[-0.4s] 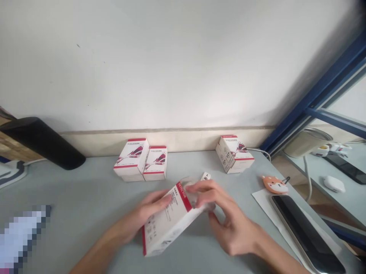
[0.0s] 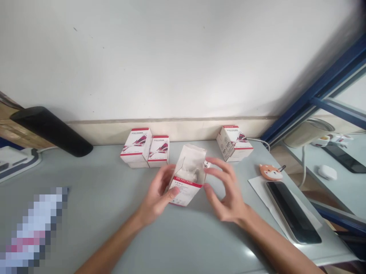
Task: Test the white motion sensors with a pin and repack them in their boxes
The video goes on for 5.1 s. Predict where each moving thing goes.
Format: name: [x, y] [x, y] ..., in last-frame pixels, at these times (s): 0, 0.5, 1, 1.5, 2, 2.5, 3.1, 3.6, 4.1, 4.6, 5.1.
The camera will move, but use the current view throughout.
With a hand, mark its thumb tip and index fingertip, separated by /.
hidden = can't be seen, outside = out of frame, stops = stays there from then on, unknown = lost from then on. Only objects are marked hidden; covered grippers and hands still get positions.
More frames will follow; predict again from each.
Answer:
white motion sensor in plastic wrap: [188, 174] [178, 172] [171, 176] [173, 177] [174, 176] [174, 176] [175, 178] [175, 179] hidden hidden hidden
red and white sensor box: [186, 181] [178, 175] [174, 176] [178, 176] [180, 173] [180, 176] [182, 178] stops
small white mounting bracket: [207, 164] [207, 164] [207, 164] [207, 164] [207, 164] [207, 164] [207, 164] [207, 164] [208, 166] [193, 201] [189, 180]
left hand: [179, 185]/[177, 167] [172, 187]/[169, 169] [173, 186]/[162, 176] [173, 189]/[166, 177] [172, 188]/[175, 173] [173, 189]/[162, 168] [175, 190]/[166, 172] [176, 191]/[166, 170] [183, 189]/[167, 178] [185, 199]/[177, 187] [178, 192]/[173, 181]
right hand: [210, 184]/[205, 173] [201, 175]/[195, 175] [188, 182]/[175, 178] [187, 181]/[184, 180] [187, 184]/[182, 182] [188, 183]/[183, 174] [189, 183]/[186, 177] [204, 168]/[204, 159] [203, 167]/[202, 161] [187, 222]/[194, 208] [184, 186]/[193, 184]

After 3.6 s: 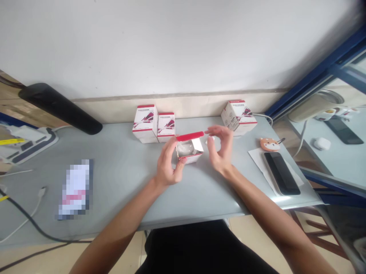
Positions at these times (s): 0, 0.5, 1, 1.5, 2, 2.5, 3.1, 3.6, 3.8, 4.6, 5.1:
red and white sensor box: [189, 149] [187, 150] [191, 151] [190, 150] [190, 148] [186, 148] [181, 144] [192, 154] [191, 154] [187, 152] [187, 135]
small white mounting bracket: [210, 141] [211, 139] [202, 164] [197, 150] [195, 147] [189, 147] [182, 146] hidden hidden hidden hidden
left hand: [185, 159]/[177, 141] [191, 157]/[179, 147] [193, 164]/[188, 154] [187, 160]/[185, 149] [189, 162]/[182, 148] [183, 161]/[173, 147] [174, 153]/[179, 146] [187, 162]/[187, 154] [185, 161]/[186, 154] [177, 152]/[176, 150] [153, 139]/[144, 132]
right hand: [209, 140]/[209, 132] [207, 140]/[207, 136] [199, 178]/[203, 168] [193, 154]/[201, 152] [193, 152]/[198, 148] [189, 159]/[184, 158] [196, 153]/[198, 138] [205, 153]/[208, 148] [204, 152]/[203, 147] [195, 162]/[197, 146] [195, 151]/[196, 141]

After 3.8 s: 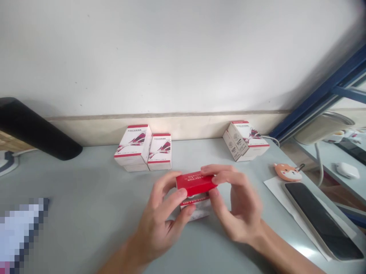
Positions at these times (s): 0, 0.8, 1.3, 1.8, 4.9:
red and white sensor box: [195, 194] [189, 189] [189, 162] [166, 149] [158, 142]
left hand: [186, 203]/[188, 194] [174, 188]/[173, 186] [142, 168]/[130, 158] [139, 163]/[121, 148] [159, 167]/[166, 154]
right hand: [214, 190]/[215, 184] [201, 205]/[203, 179] [199, 185]/[200, 171] [178, 170]/[155, 164] unknown

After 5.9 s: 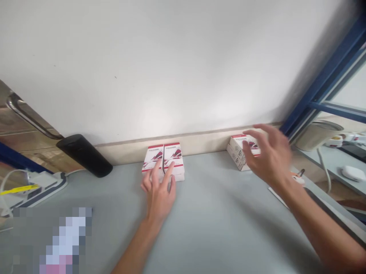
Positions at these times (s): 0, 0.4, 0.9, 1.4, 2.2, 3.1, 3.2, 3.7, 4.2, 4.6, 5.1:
red and white sensor box: [238, 146] [243, 144] [200, 191] [223, 197] [208, 197] [200, 189] [197, 188] [207, 182] [207, 182] [203, 180] [202, 174]
white motion sensor with antenna: hidden hidden hidden hidden hidden hidden hidden [228, 176] [235, 169] [227, 161] [236, 154]
clear plastic bag: hidden hidden hidden hidden hidden [208, 189] [210, 188] [230, 173] [236, 166] [229, 160] [238, 155]
left hand: [171, 178]/[174, 166] [187, 194]/[196, 186] [199, 197]/[188, 176] [199, 207]/[208, 192] [197, 206]/[210, 204] [186, 195]/[198, 187] [188, 196]/[200, 187] [193, 196]/[203, 180] [190, 194]/[198, 182] [192, 196]/[200, 187] [192, 195]/[202, 186]
right hand: [240, 146]/[246, 134] [242, 151]/[249, 142] [217, 184]/[203, 182] [232, 169]/[231, 187] [223, 205]/[214, 195] [218, 194]/[209, 190] [219, 194]/[213, 194] [233, 165]/[232, 165] [246, 157]/[244, 156] [222, 168]/[231, 155] [241, 155]/[256, 148]

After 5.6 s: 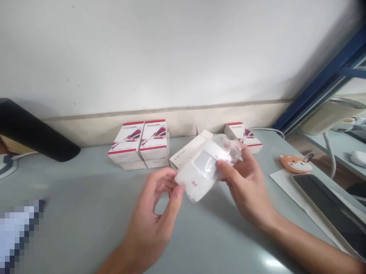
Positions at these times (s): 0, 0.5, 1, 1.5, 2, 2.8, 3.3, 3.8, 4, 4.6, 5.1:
white motion sensor with antenna: [201, 170] [193, 181] [196, 188] [185, 190] [188, 204] [201, 206] [201, 206] [200, 206] [199, 205] [195, 205] [190, 196]
clear plastic bag: [208, 165] [201, 171] [257, 126] [227, 161] stops
left hand: [179, 187]/[178, 175] [180, 178]/[197, 188] [184, 189]/[194, 181] [171, 182]/[192, 179] [174, 191]/[199, 190] [187, 190]/[210, 205] [186, 198]/[211, 204] [185, 195]/[210, 201] [184, 192]/[209, 202] [181, 194]/[207, 205] [177, 188]/[200, 195]
right hand: [219, 160]/[223, 149] [214, 166]/[217, 170] [249, 139]/[268, 125] [216, 160]/[216, 158] [210, 180]/[196, 182] [276, 114]/[267, 129] [283, 112]/[271, 128] [270, 118]/[267, 134] [270, 118]/[266, 134] [261, 125]/[254, 129] [216, 167]/[210, 167]

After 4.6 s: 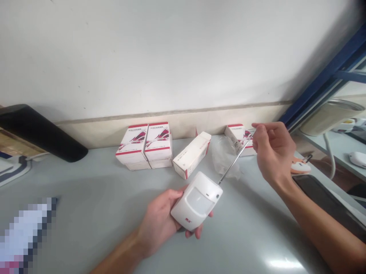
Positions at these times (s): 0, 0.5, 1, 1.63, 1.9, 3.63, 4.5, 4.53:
white motion sensor with antenna: [197, 202] [191, 194] [190, 192] [189, 190] [187, 191] hidden [191, 190] [191, 190]
left hand: [184, 191]/[208, 202] [180, 186]/[201, 193] [178, 186]/[198, 189] [176, 188]/[197, 191] [175, 186]/[195, 188] unknown
right hand: [258, 127]/[253, 130] [216, 166]/[211, 166] [214, 175]/[200, 167] [212, 172]/[199, 159] [211, 177]/[198, 160] [196, 241]/[187, 201] [194, 230]/[191, 225] [194, 230]/[191, 225]

